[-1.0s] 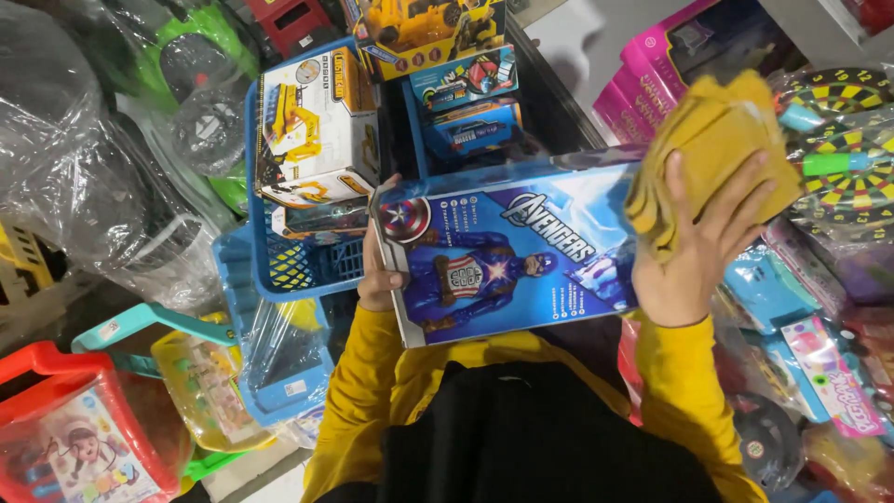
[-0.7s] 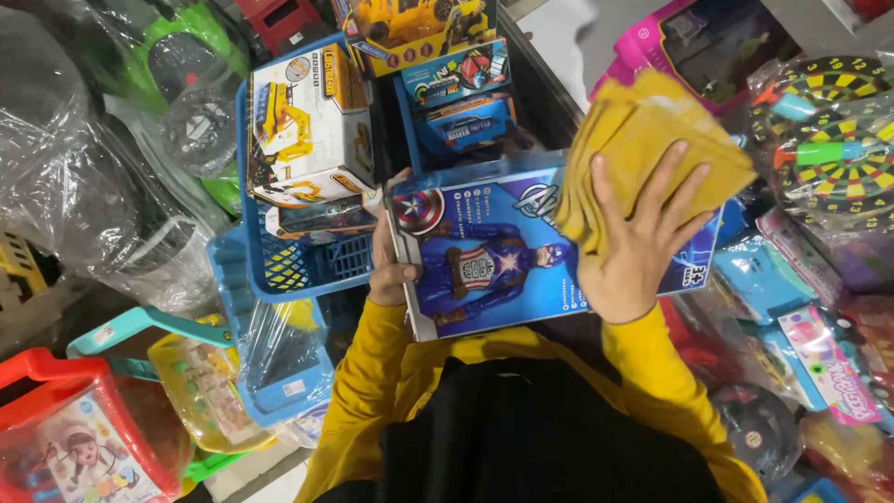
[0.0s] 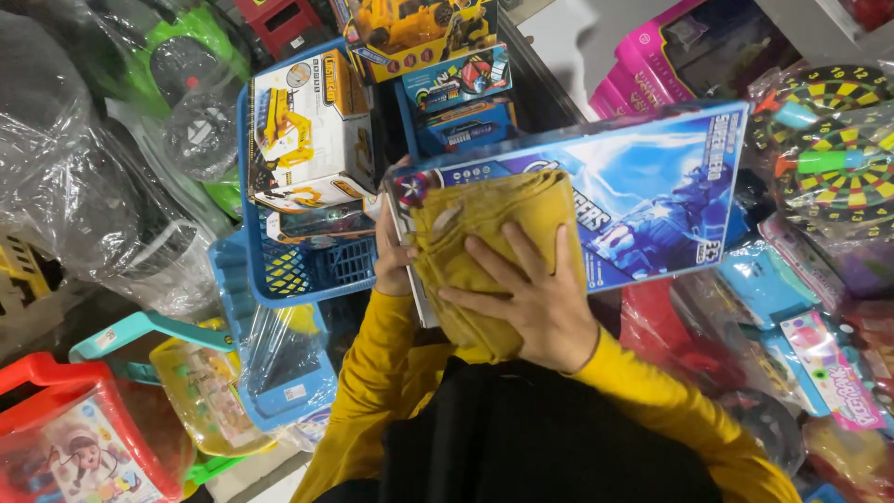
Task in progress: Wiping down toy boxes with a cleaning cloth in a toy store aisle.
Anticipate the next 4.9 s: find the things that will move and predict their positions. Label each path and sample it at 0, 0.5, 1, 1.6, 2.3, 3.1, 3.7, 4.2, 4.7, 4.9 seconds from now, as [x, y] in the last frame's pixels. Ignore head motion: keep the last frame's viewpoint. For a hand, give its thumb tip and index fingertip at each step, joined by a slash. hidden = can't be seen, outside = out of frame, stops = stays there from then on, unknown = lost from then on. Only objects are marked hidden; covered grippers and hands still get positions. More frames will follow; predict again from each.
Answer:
blue Avengers Captain America toy box: [570, 212] [529, 186] [545, 216] [584, 238] [595, 219] [560, 201] [574, 210] [614, 234] [544, 173] [563, 171]
folded yellow cleaning cloth: [492, 258] [616, 221] [632, 226] [550, 206] [536, 233] [568, 264] [617, 175] [511, 191] [603, 216] [563, 241]
left hand: [414, 252]/[412, 162] [375, 246]/[364, 157] [397, 265]/[385, 170] [438, 271]/[428, 174] [437, 250]/[432, 158] [395, 256]/[387, 163] [413, 273]/[398, 171] [441, 267]/[440, 173] [392, 251]/[372, 152] [407, 257]/[382, 164]
right hand: [486, 330]/[454, 278] [557, 294]/[544, 256] [593, 290]/[586, 241] [526, 284]/[507, 232] [515, 301]/[480, 250] [555, 329]/[524, 298] [582, 236]/[570, 183] [484, 266]/[450, 201] [521, 323]/[506, 270] [548, 294]/[534, 258]

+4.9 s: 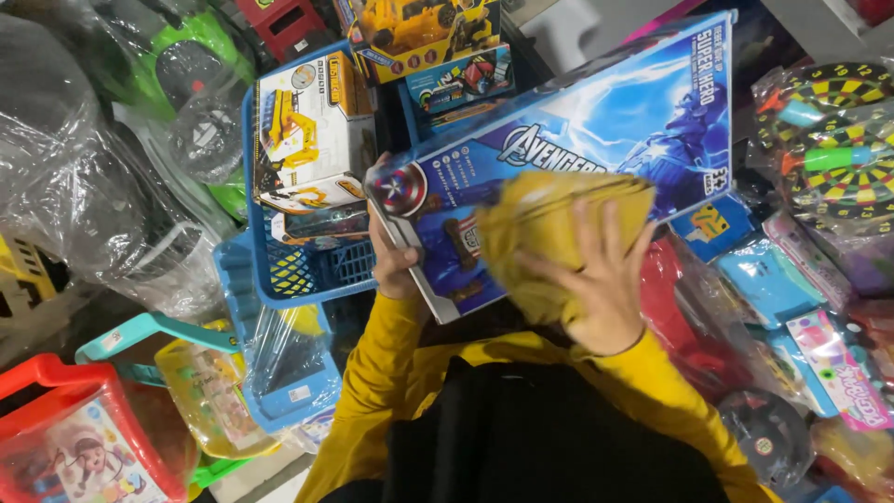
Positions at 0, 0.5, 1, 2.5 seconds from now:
blue Avengers Captain America toy box: [562, 168] [609, 196] [598, 187] [604, 218]
folded yellow cleaning cloth: [562, 238] [770, 181] [726, 183] [595, 156]
left hand: [407, 252]/[383, 162] [464, 328]/[465, 264] [474, 290]/[518, 266] [508, 314]/[499, 225]
right hand: [548, 290]/[533, 254] [781, 179]/[745, 150] [663, 188]/[666, 177] [549, 241]/[546, 166]

